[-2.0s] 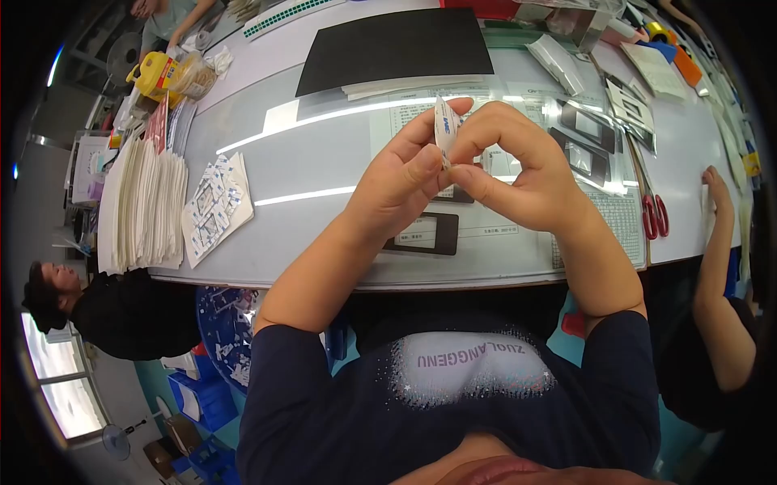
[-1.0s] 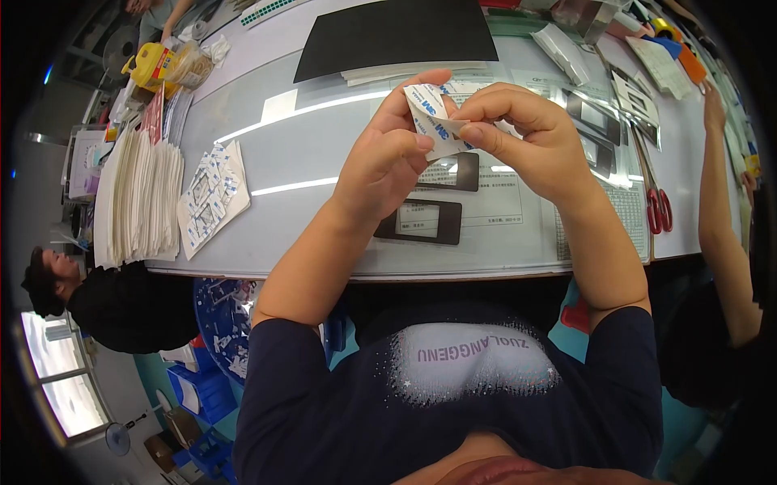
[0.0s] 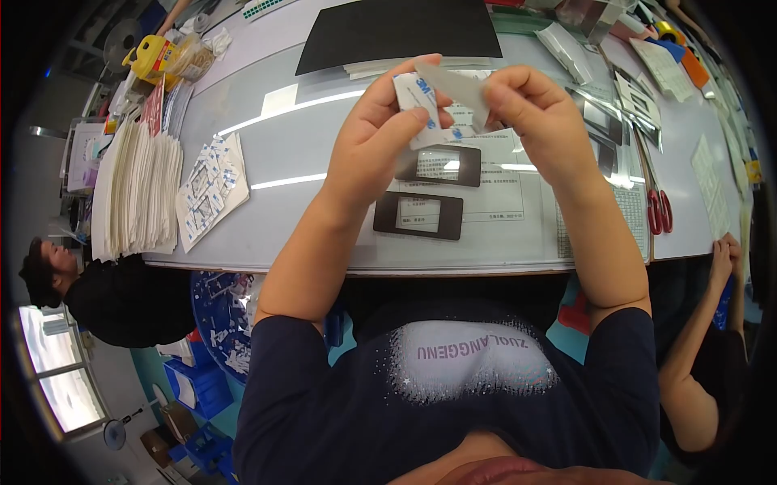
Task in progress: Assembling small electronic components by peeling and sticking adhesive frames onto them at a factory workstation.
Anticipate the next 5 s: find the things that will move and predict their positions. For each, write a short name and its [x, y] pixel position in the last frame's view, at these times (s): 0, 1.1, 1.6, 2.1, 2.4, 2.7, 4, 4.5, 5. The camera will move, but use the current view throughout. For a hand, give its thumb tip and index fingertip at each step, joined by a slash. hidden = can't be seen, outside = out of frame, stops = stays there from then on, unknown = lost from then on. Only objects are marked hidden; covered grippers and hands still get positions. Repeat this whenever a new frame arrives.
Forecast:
stack of 3M adhesive frames: [427, 107] [311, 132] stops
white 3M adhesive frame: [459, 91] [463, 109] [421, 78] [437, 154] [433, 157] stops
left hand: [425, 113]/[436, 66] [439, 135]/[423, 137] [368, 126]/[349, 129] [394, 164]/[377, 158] [394, 174]/[380, 168] [391, 183]/[378, 174] [391, 185]/[376, 175] [382, 183]/[370, 172] [391, 178]/[405, 145]
right hand: [491, 94]/[480, 90] [460, 179]/[462, 166] [492, 78]/[479, 72] [493, 167]/[507, 170] [486, 186]/[502, 186] [492, 196]/[506, 190] [493, 198]/[504, 189] [498, 193]/[504, 179] [503, 178]/[480, 145]

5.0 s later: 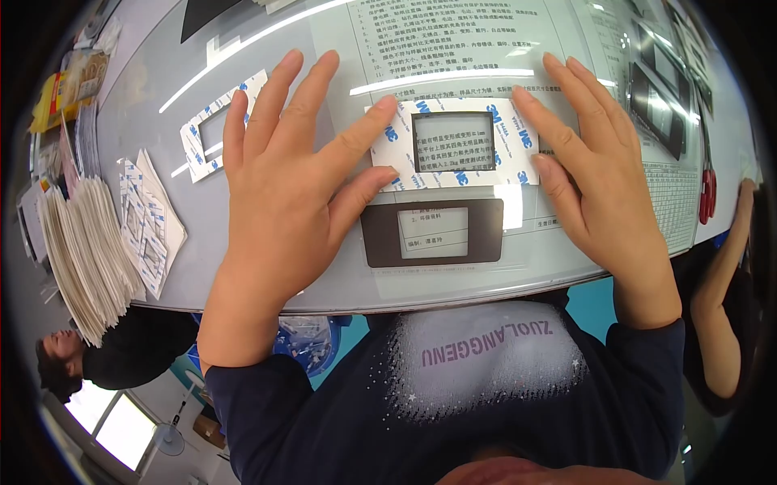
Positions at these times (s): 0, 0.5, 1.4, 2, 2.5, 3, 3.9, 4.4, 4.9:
stack of 3M adhesive frames: [216, 129] [216, 129] [340, 290] [440, 426] [337, 315] [306, 309] [432, 142] [294, 174] [186, 131]
white 3M adhesive frame: hidden hidden hidden hidden [391, 310] [376, 330] hidden [690, 103] [676, 114]
left hand: [374, 170]/[387, 108] [236, 102]/[200, 61] [297, 223]/[299, 100] [363, 465]/[484, 167] [317, 380]/[289, 123] [347, 382]/[222, 149] [329, 341]/[317, 135] [304, 248]/[287, 130] [182, 198]/[107, 174]
right hand: [556, 156]/[521, 101] [550, 129]/[527, 70] [447, 320]/[445, 359] [430, 436]/[437, 419] [435, 343]/[392, 294] [424, 349]/[378, 317] unknown

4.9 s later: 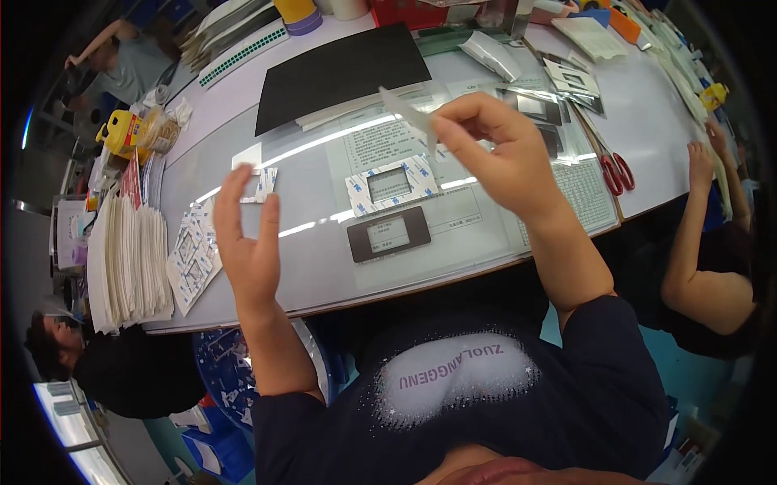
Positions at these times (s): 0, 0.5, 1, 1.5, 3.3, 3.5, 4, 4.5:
white 3M adhesive frame: [410, 116] [393, 159] [375, 167] [375, 186] [393, 236] [388, 234] stops
left hand: [261, 195]/[224, 173] [364, 209]/[352, 212] [347, 232]/[331, 233] [349, 242]/[331, 245] unknown
right hand: [443, 123]/[437, 117] [407, 242]/[408, 228] [440, 165]/[431, 156] [436, 177]/[433, 177] [446, 242]/[451, 237] [447, 241]/[452, 236] [449, 237]/[452, 232] [447, 227]/[424, 198]

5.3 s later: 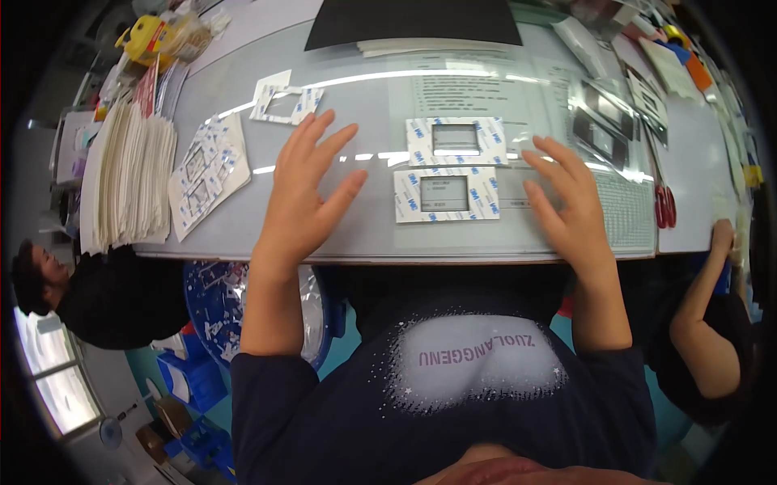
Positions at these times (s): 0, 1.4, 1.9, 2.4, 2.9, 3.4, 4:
small glossy white backing sheet: hidden [458, 159] [460, 161] [448, 132] [391, 86] [400, 167] [407, 197]
small clear protective film: hidden hidden hidden [468, 127] [458, 136] stops
left hand: [361, 176]/[358, 129] [454, 138]/[472, 149] [454, 138]/[474, 144] [447, 129]/[449, 152] [353, 74]/[368, 73] [391, 146]/[415, 146] [404, 170]/[440, 146]
right hand: [538, 181]/[535, 148] [476, 126]/[463, 112] [479, 136]/[469, 122] [487, 127]/[471, 114] [470, 129]/[467, 117] [490, 126]/[490, 126] [489, 126]/[488, 127]

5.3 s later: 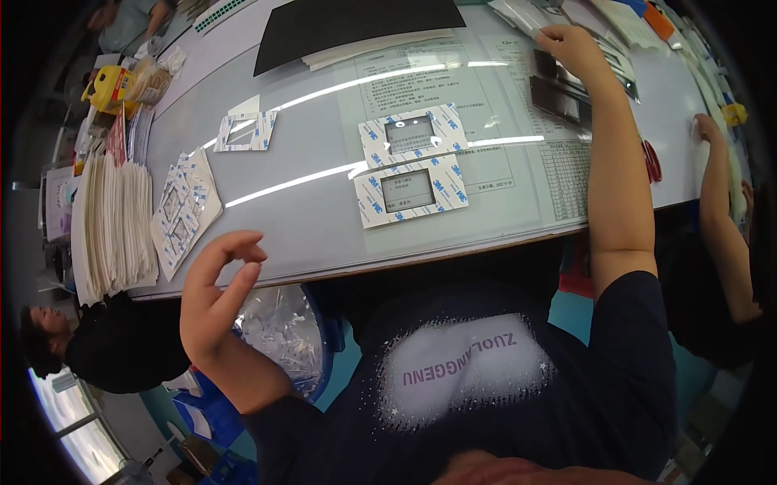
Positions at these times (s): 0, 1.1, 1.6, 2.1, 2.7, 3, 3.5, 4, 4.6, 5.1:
white 3M adhesive frame: [412, 133] [412, 133] [412, 133] [412, 133] [412, 133] [412, 133] [412, 133] [412, 133] [407, 187] [392, 180]
white 3M adhesive frame: [410, 190] [410, 190] [410, 190] [410, 190] [410, 190] [410, 190] [410, 190] [410, 190] [411, 252] [393, 196]
pair of black window panels on clear film: [410, 162] [410, 162] [410, 162] [410, 162] [410, 162] [410, 162] [410, 162] [410, 162] [409, 221] [392, 189]
small clear protective film: [410, 133] [410, 133] [410, 133] [410, 133] [410, 133] [410, 133] [410, 133] [410, 133] [414, 185] [417, 148]
small glossy white backing sheet: hidden [400, 120] [406, 119] [378, 143] [326, 217] [331, 220] [344, 233] [368, 239] [355, 193] hidden
small clear protective film: hidden hidden hidden hidden [409, 189] [409, 191] [405, 192] [407, 191] [410, 252] [393, 190]
left hand: [249, 268]/[252, 240] [393, 114]/[415, 101] [375, 78]/[422, 97] [376, 116]/[373, 132] [337, 185]/[347, 184] [346, 189]/[353, 189] [356, 200]/[368, 198] [374, 206]/[395, 195] [356, 171]/[372, 159] [215, 345]/[201, 337]
right hand: [537, 32]/[543, 31] [434, 95]/[413, 82] [440, 98]/[421, 85] [470, 91]/[445, 80] [441, 171]/[438, 166] [439, 174]/[438, 171] [435, 177]/[435, 171] [434, 182]/[414, 160] [459, 253]/[432, 245] [463, 201]/[437, 193]

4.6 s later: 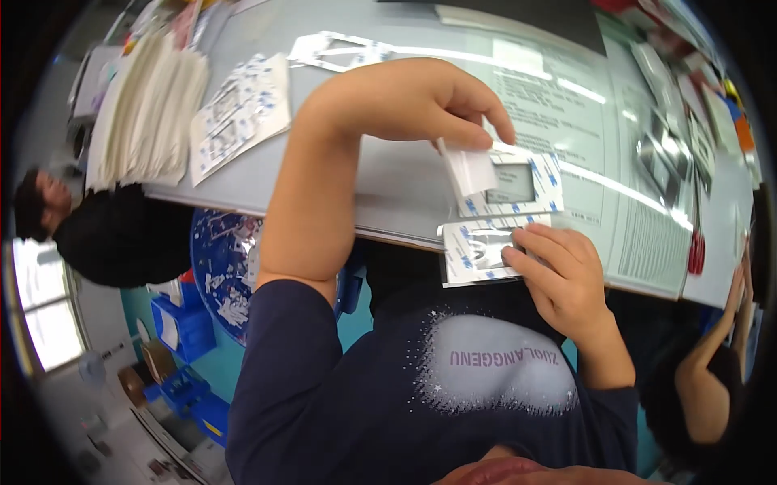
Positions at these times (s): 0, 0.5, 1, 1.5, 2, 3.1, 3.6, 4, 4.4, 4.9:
white 3M adhesive frame: [510, 183] [511, 171] [547, 113] [420, 196] [243, 103] [233, 141] stops
white 3M adhesive frame: [492, 250] [510, 190] [631, 117] [442, 121] [240, 92] [238, 106] stops
pair of black window panels on clear film: [500, 218] [509, 182] [592, 114] [432, 161] [240, 100] [234, 125] stops
small clear protective film: [511, 183] [528, 150] [544, 117] [415, 188] hidden hidden hidden hidden hidden hidden
small clear protective film: [490, 249] [513, 184] [628, 119] [440, 121] [239, 92] [236, 106] stops
pair of black window panels on clear film: hidden hidden hidden hidden hidden [619, 130] [526, 159] stops
left hand: [483, 148]/[497, 142] [225, 267]/[212, 254] [465, 189]/[477, 172] [387, 134]/[405, 116] [250, 130]/[216, 112] [507, 107]/[519, 76] [485, 127]/[485, 70] [468, 141]/[475, 79] [469, 140]/[480, 79] [472, 141]/[482, 78]
right hand: [532, 268]/[515, 251] [565, 223]/[554, 207] [645, 160]/[649, 132] [515, 262]/[510, 233] [532, 238]/[532, 215] [631, 200]/[638, 183] [516, 113]/[512, 90] [503, 108]/[494, 92] stops

